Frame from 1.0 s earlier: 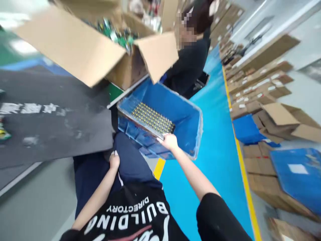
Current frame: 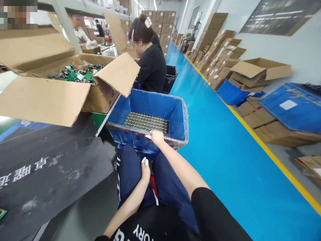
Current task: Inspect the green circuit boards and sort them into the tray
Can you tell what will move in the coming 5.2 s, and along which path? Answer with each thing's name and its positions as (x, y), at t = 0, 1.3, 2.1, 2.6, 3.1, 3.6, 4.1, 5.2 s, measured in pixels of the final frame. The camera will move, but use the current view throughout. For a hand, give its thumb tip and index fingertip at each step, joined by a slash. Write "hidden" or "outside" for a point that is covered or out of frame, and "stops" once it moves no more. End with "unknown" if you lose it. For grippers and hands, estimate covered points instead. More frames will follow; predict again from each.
small green circuit board with yellow transformer: hidden hidden hidden hidden hidden (163, 137) (164, 134) (185, 123)
left hand: (146, 157)/(144, 156) (142, 135)/(144, 136) (143, 134)/(144, 132) (166, 115)/(165, 114) (166, 134)/(164, 132) (165, 138)/(164, 137) (166, 136)/(166, 134) (187, 121)/(188, 115)
right hand: (147, 136)/(151, 134) (158, 143)/(157, 142) (154, 140)/(158, 137) (154, 139)/(157, 134) (158, 139)/(158, 135) (161, 138)/(160, 140) (159, 140)/(160, 142) (182, 133)/(176, 127)

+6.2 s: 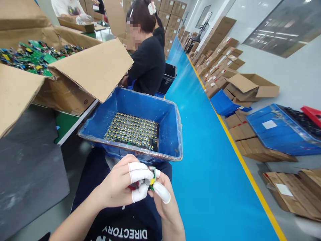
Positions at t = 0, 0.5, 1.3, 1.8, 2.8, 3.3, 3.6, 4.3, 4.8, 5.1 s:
small green circuit board with yellow transformer: (151, 179) (157, 182) (9, 196) outside outside outside outside (43, 179) (71, 183) (104, 174)
black work mat with white characters: (23, 171) (23, 171) (23, 171) (23, 171) (23, 171) (23, 171) (23, 171) outside outside outside
left hand: (147, 181)/(153, 177) (148, 186)/(153, 185) (9, 205)/(13, 194) outside outside outside outside outside outside outside/(29, 216)
right hand: (151, 181)/(142, 176) (159, 188)/(146, 176) (3, 204)/(8, 200) outside outside outside outside (34, 184)/(40, 176) (69, 185)/(68, 179) (100, 186)/(101, 176)

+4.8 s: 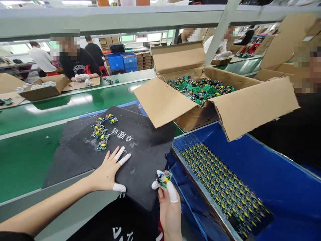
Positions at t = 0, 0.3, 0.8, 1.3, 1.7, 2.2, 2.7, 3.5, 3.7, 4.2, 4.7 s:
small green circuit board with yellow transformer: (164, 179) (182, 199) (163, 176) (167, 187) (213, 217) (221, 212) (218, 217) outside outside outside outside
black work mat with white characters: (120, 147) (124, 158) (105, 158) (168, 158) stops
left hand: (124, 188)/(129, 153) (131, 218)/(137, 170) (131, 203)/(128, 165) (136, 169)/(132, 146) (197, 212)/(206, 208) (206, 207)/(216, 206) (206, 212)/(215, 211) (218, 239)/outside (216, 239)/outside (211, 239)/outside outside
right hand: (165, 181)/(161, 172) (176, 207)/(176, 196) (163, 176)/(162, 172) (170, 187)/(160, 179) (223, 224)/(205, 207) (228, 216)/(217, 202) (228, 222)/(207, 203) (221, 240)/(201, 218) (217, 240)/(200, 229) outside outside

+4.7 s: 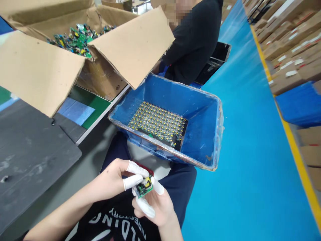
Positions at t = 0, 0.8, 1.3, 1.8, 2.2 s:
small green circuit board with yellow transformer: (145, 187) (143, 188) (143, 191) (149, 189) (151, 190)
left hand: (144, 178)/(148, 178) (139, 183)/(143, 181) (140, 183)/(142, 182) (145, 179)/(150, 179) (143, 183)/(151, 180)
right hand: (151, 175)/(142, 194) (148, 176)/(136, 189) (148, 179)/(137, 189) (153, 173)/(142, 190) (151, 175)/(141, 185)

